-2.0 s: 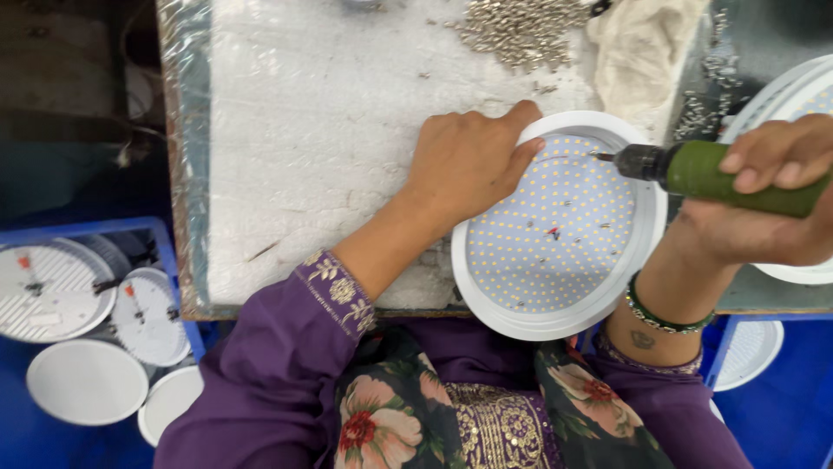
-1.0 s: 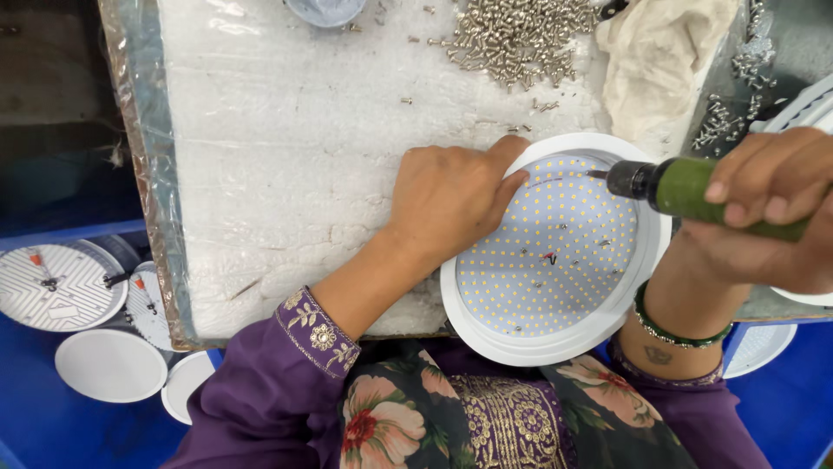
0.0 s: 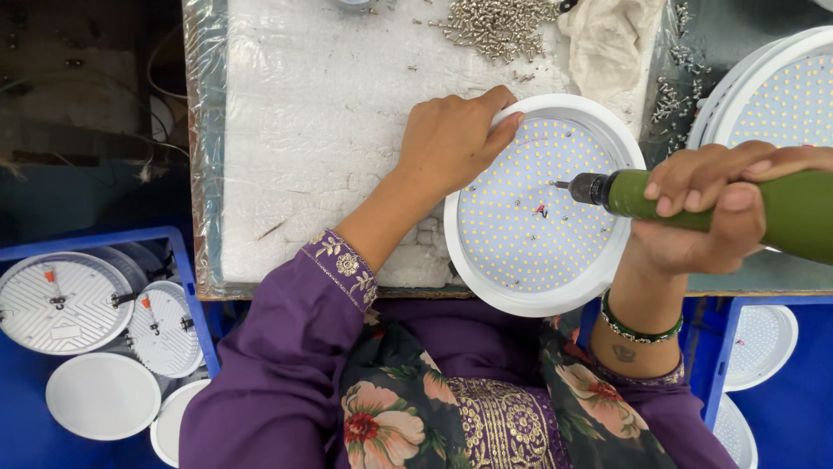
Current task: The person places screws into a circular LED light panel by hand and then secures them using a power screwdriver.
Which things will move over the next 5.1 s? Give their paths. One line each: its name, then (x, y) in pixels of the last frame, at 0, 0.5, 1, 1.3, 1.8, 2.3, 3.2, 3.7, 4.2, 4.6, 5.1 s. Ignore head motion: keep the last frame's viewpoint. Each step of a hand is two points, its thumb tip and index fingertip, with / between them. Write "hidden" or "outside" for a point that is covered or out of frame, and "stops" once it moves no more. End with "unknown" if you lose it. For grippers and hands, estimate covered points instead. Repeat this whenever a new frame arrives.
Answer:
green power screwdriver: (722, 206) (704, 196) (689, 199) (702, 192) (699, 219) (684, 203) (646, 205) (659, 218) (664, 217) (660, 216) (645, 231)
round white LED light panel: (543, 206) (544, 200) (547, 189) (548, 194) (548, 197) (545, 193) (534, 183) (536, 185) (538, 185) (538, 184) (526, 177)
left hand: (520, 118)/(501, 112) (516, 120)/(501, 104) (517, 111)/(504, 103) (518, 112)/(503, 101) (520, 108)/(506, 99) (521, 105)/(506, 94) (514, 107)/(497, 102) (515, 111)/(499, 103) (516, 111)/(499, 103) (516, 111)/(499, 102) (499, 120)/(498, 109)
right hand: (742, 191)/(758, 163) (738, 169)/(750, 147) (705, 184)/(723, 173) (699, 168)/(727, 159) (690, 196)/(717, 180) (681, 183)/(701, 166) (736, 285)/(675, 185) (733, 274)/(691, 189) (763, 290)/(693, 194) (762, 285)/(686, 196) (635, 274)/(678, 222)

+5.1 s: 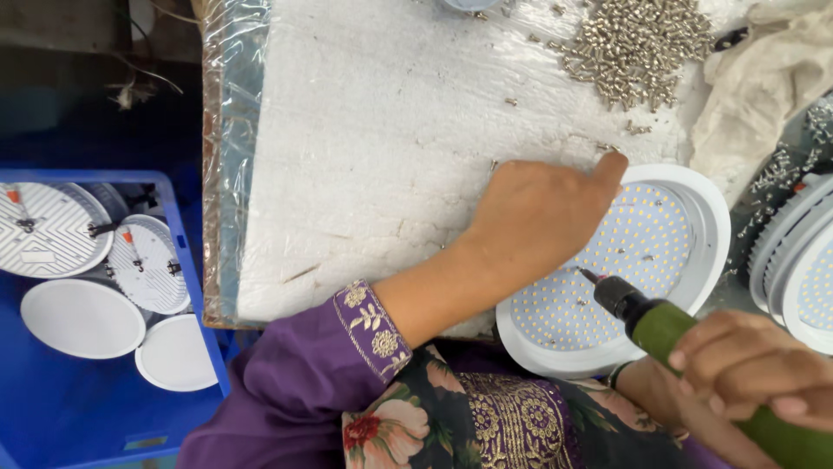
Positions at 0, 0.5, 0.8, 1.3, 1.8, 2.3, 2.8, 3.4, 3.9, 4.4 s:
green power screwdriver: (742, 384) (734, 376) (707, 386) (699, 386) (754, 396) (752, 426) (753, 424) (674, 399) (682, 394) (728, 385)
round white LED light panel: (610, 271) (610, 254) (606, 245) (607, 251) (609, 278) (610, 277) (614, 277) (607, 251) (604, 256) (617, 276)
left hand: (594, 192)/(595, 177) (595, 188)/(595, 176) (594, 195)/(593, 186) (596, 202)/(594, 190) (616, 189)/(599, 166) (617, 186)/(596, 168) (624, 185)/(600, 166) (613, 188)/(599, 167) (614, 185)/(601, 167) (627, 189)/(608, 168)
right hand: (714, 424)/(794, 399) (757, 410)/(750, 404) (719, 408)/(730, 409) (722, 416)/(714, 410) outside/(804, 401) outside/(796, 428) outside/(801, 427) (683, 415)/(703, 401) (667, 421)/(705, 406) (748, 427)/(751, 404)

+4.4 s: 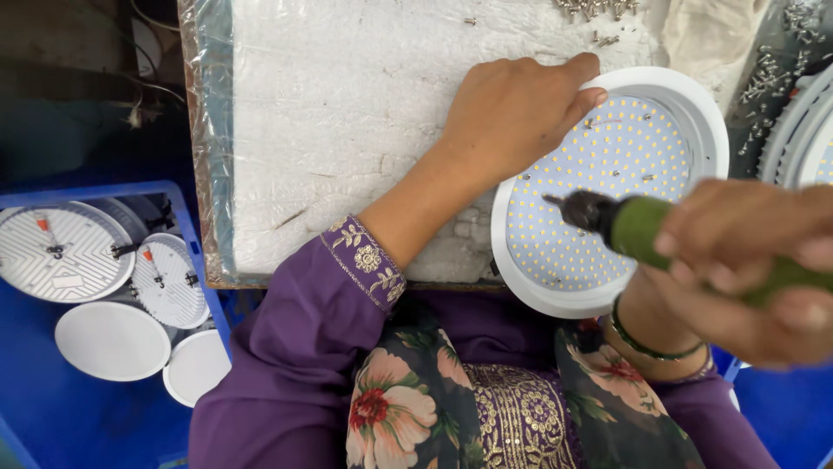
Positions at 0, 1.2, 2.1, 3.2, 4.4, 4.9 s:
green power screwdriver: (729, 254) (717, 216) (714, 218) (756, 371) (672, 383) (771, 327)
round white LED light panel: (608, 191) (601, 186) (596, 184) (604, 188) (594, 176) (600, 182)
left hand: (602, 96)/(581, 81) (598, 88)/(577, 75) (594, 85)/(570, 80) (593, 90)/(572, 67) (590, 84)/(573, 52) (582, 77)/(563, 58)
right hand: (757, 291)/(758, 270) (799, 269)/(769, 196) (681, 231)/(703, 195) (749, 402)/(776, 358) (632, 394)/(674, 377) (744, 366)/(768, 330)

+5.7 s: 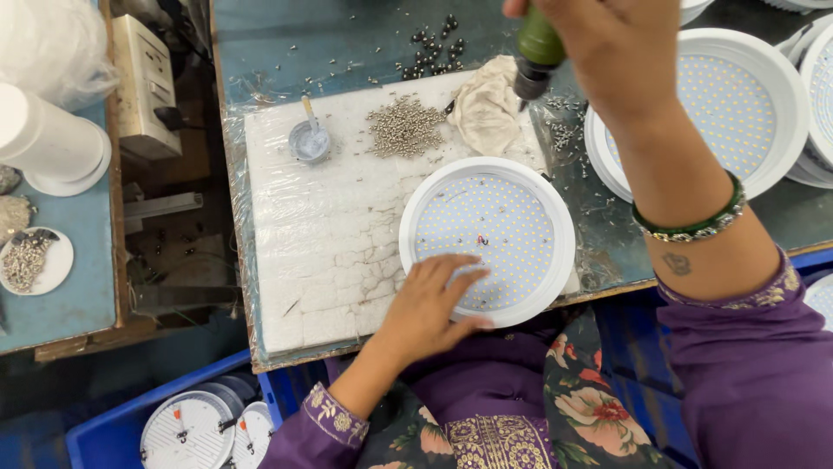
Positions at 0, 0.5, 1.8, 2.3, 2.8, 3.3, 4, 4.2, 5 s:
green power screwdriver: (544, 26) hidden outside outside outside outside outside outside hidden
round white LED light panel: (487, 242) (514, 241) (509, 240) (709, 18) outside outside outside outside hidden
round white LED light panel: (703, 115) (703, 115) (703, 115) (703, 115) (703, 115) (679, 136) (541, 187) (470, 237) (471, 239)
left hand: (484, 324)/(481, 274) (453, 193)/(458, 187) (405, 184)/(402, 179) (444, 260)/(431, 225) (447, 257)/(436, 228) (444, 259)/(434, 230) (416, 240)/(407, 217) (381, 230)/(383, 220) (471, 283)/(458, 214)
right hand: outside/(533, 1) (623, 215)/(620, 201) (557, 247)/(558, 219) (754, 88)/(754, 76) outside (692, 68)/(706, 61) (579, 119)/(582, 117) (485, 172)/(491, 171) (526, 263)/(542, 209)

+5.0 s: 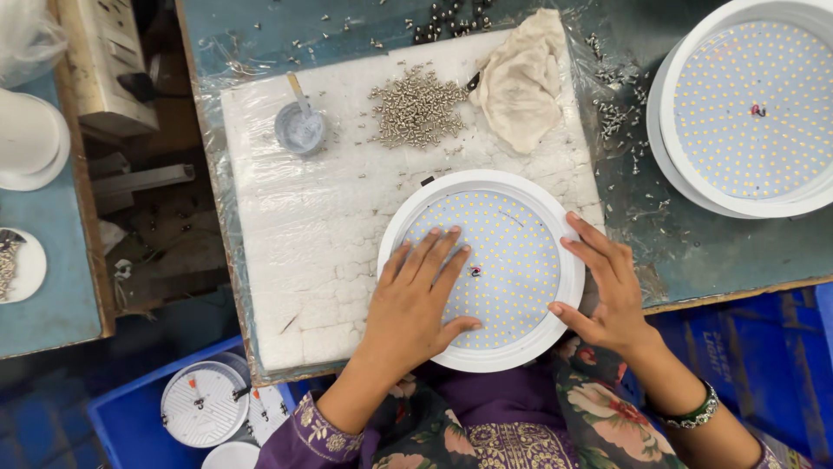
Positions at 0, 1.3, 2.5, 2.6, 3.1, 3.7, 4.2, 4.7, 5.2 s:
round white LED light panel: (482, 271) (479, 275) (473, 287) (468, 291) (468, 291) (466, 279) (466, 276) (476, 276) (476, 276)
left hand: (481, 328)/(466, 248) (455, 330)/(426, 275) (374, 278)/(381, 278) (350, 271)/(370, 274) (383, 289)/(354, 262) (430, 306)/(385, 244) (429, 303)/(389, 249) (500, 346)/(507, 261) (485, 352)/(516, 263)
right hand: (547, 301)/(570, 237) (511, 340)/(520, 254) (553, 438)/(549, 426) (518, 433)/(515, 423) (499, 348)/(499, 326) (521, 358)/(508, 293) (523, 354)/(510, 289) (554, 292)/(580, 250) (557, 288)/(580, 259)

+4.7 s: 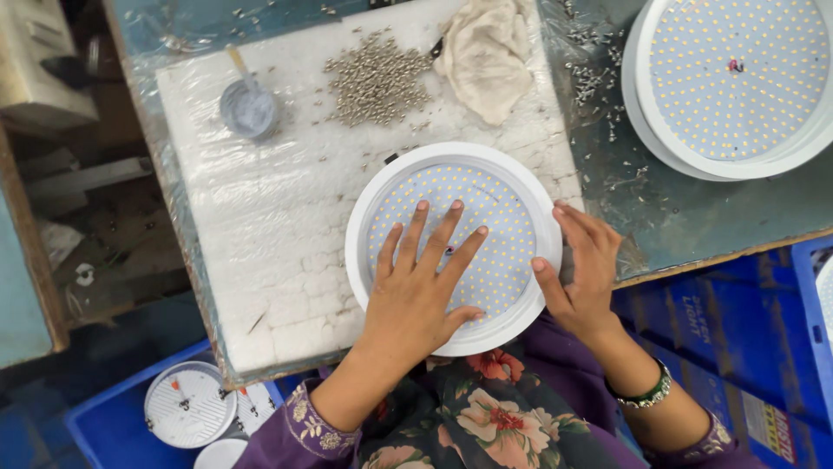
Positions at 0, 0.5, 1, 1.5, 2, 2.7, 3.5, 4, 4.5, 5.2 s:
left hand: (481, 319)/(483, 232) (467, 325)/(494, 233) (454, 327)/(494, 241) (449, 330)/(495, 245) (438, 328)/(496, 250) (429, 323)/(495, 255) (423, 315)/(496, 258) (425, 317)/(496, 259) (455, 338)/(503, 267) (453, 336)/(503, 264)

